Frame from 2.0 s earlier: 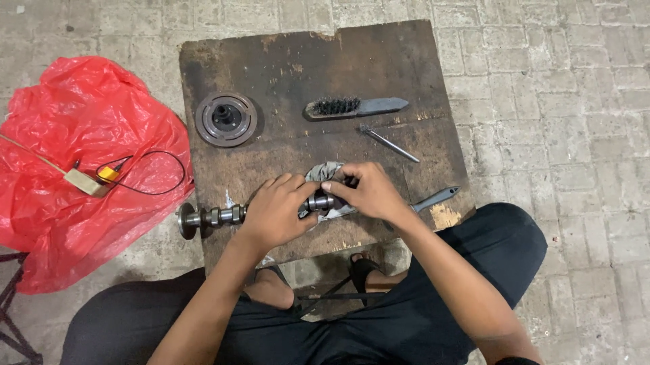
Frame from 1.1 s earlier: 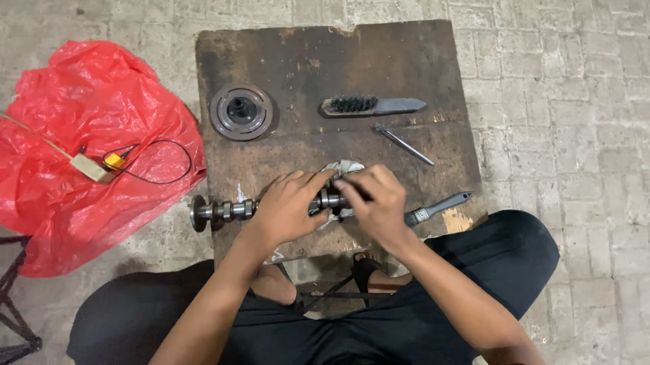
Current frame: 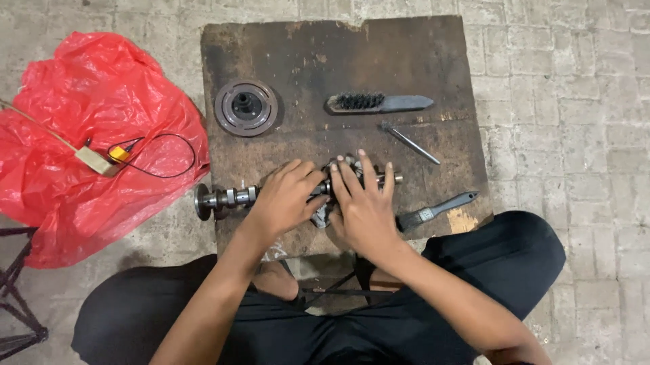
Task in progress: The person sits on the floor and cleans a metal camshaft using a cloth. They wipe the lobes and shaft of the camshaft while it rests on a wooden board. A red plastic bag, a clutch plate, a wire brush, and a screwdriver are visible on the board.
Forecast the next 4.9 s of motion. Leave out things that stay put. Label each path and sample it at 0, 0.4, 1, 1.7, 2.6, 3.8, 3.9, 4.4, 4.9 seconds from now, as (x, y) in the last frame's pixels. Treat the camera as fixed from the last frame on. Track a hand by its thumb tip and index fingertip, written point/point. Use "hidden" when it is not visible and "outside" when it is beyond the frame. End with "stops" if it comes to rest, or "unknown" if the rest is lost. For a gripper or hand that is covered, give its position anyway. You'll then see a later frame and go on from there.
small dark piece of sandpaper: (337, 170) (321, 185) (324, 172) (325, 186) (322, 185) (324, 176) (327, 180) (329, 190) (326, 177)
left hand: (323, 197)/(318, 182) (317, 199)/(318, 179) (300, 196)/(309, 180) (310, 199)/(321, 179) (302, 192)/(327, 159) (304, 194)/(326, 145) (305, 196)/(323, 142) (309, 199)/(325, 146) (311, 197)/(325, 145)
right hand: (338, 210)/(334, 167) (331, 240)/(326, 181) (284, 235)/(319, 171) (292, 251)/(326, 186) (284, 256)/(318, 195) (289, 233)/(317, 175) (293, 245)/(321, 185) (296, 255)/(322, 198) (291, 236)/(323, 182)

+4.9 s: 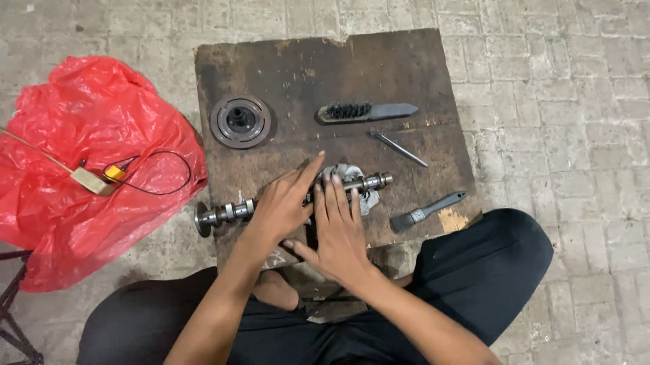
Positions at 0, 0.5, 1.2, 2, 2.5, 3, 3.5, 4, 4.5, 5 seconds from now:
small dark piece of sandpaper: (321, 182) hidden hidden (318, 181) hidden hidden hidden (369, 203) (357, 204) (342, 194)
left hand: (307, 203)/(318, 152) (308, 205)/(317, 153) (309, 206)/(320, 151) (305, 206)/(313, 144) (307, 208)/(311, 146) (308, 206)/(316, 147) (314, 208)/(316, 146) (315, 211)/(321, 172) (319, 206)/(323, 192) (319, 200)/(318, 190)
right hand: (289, 242)/(318, 187) (289, 251)/(318, 191) (294, 234)/(318, 182) (288, 240)/(316, 184) (288, 261)/(321, 199) (294, 249)/(322, 193) (324, 214)/(325, 184) (359, 199)/(361, 193) (349, 196)/(350, 194) (331, 218)/(329, 187)

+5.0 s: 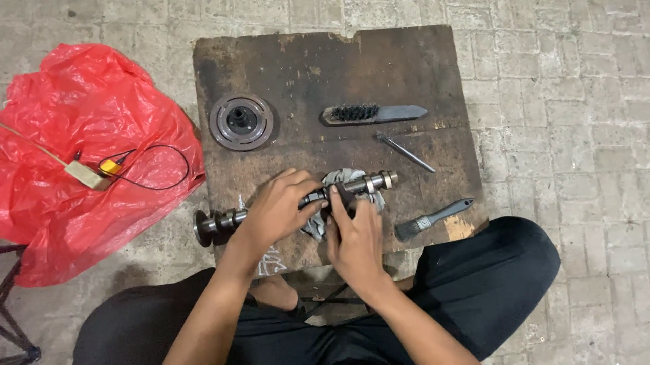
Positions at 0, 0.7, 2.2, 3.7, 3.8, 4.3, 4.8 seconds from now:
small dark piece of sandpaper: (344, 196) (345, 193) (349, 217) (349, 209) (347, 195) (348, 206) (350, 216)
right hand: (332, 219)/(332, 188) (327, 239)/(337, 192) (339, 211)/(341, 208) (333, 200)/(339, 203) (336, 184)/(345, 191) (334, 198)/(339, 198) (338, 209)/(343, 211)

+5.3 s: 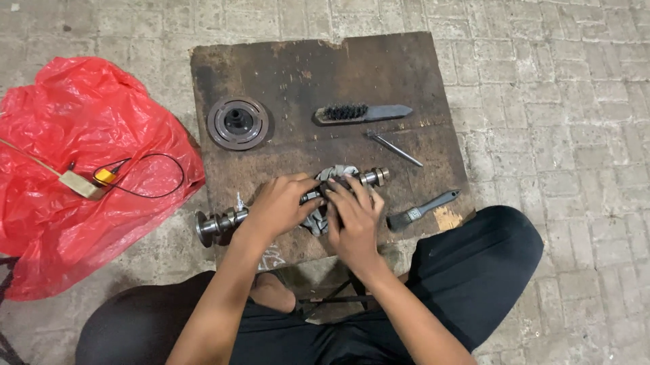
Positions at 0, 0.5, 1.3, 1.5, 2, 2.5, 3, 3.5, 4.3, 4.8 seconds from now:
small dark piece of sandpaper: (331, 189) (335, 190) (338, 195) (331, 184) (335, 194) (333, 193) (346, 215) (358, 211) (353, 186) (346, 181)
right hand: (327, 200)/(323, 192) (303, 245)/(332, 194) (305, 245)/(334, 193) (307, 232)/(331, 178) (307, 247)/(334, 194) (317, 233)/(336, 194) (344, 218)/(342, 212) (358, 210)/(358, 212) (359, 194)/(363, 184) (340, 186)/(342, 180)

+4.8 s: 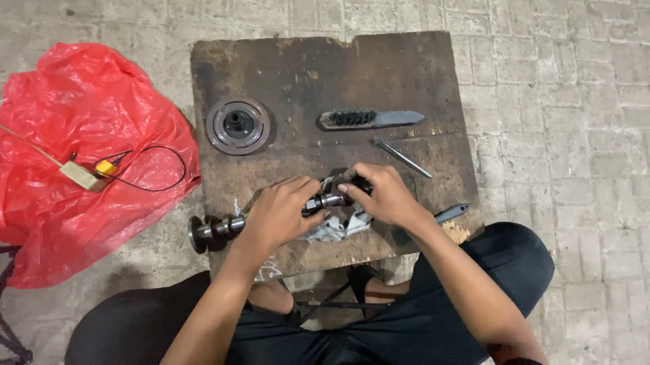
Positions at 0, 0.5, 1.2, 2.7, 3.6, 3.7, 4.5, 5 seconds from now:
small dark piece of sandpaper: (350, 186) (352, 186) (351, 181) (369, 185) (354, 199) (355, 195) (352, 195) (352, 200)
right hand: (344, 190)/(346, 184) (345, 197)/(349, 189) (346, 190)/(350, 188) (366, 188)/(360, 180) (345, 214)/(348, 207) (344, 204)/(347, 199) (342, 205)/(346, 199) (344, 208)/(344, 204)

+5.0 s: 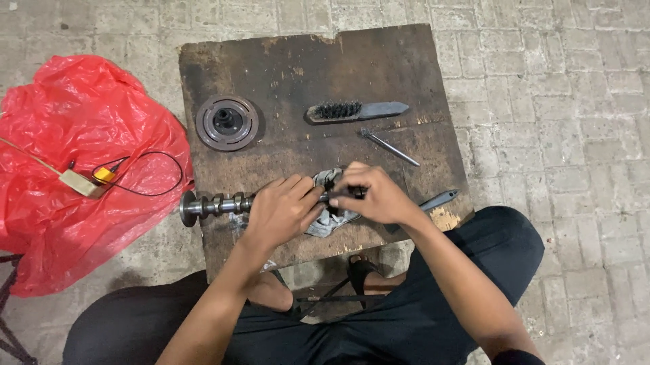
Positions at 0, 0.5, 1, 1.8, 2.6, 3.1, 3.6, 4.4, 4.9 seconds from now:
small dark piece of sandpaper: (341, 194) (342, 186) (342, 199) (341, 180) (346, 174) (347, 188) (339, 189) (339, 180) (340, 179)
right hand: (334, 202)/(334, 198) (333, 190)/(331, 186) (333, 209)/(332, 204) (331, 183)/(333, 179) (338, 174)/(341, 173) (343, 193)/(343, 189) (331, 193)/(335, 191) (332, 190)/(337, 188) (335, 185)/(337, 184)

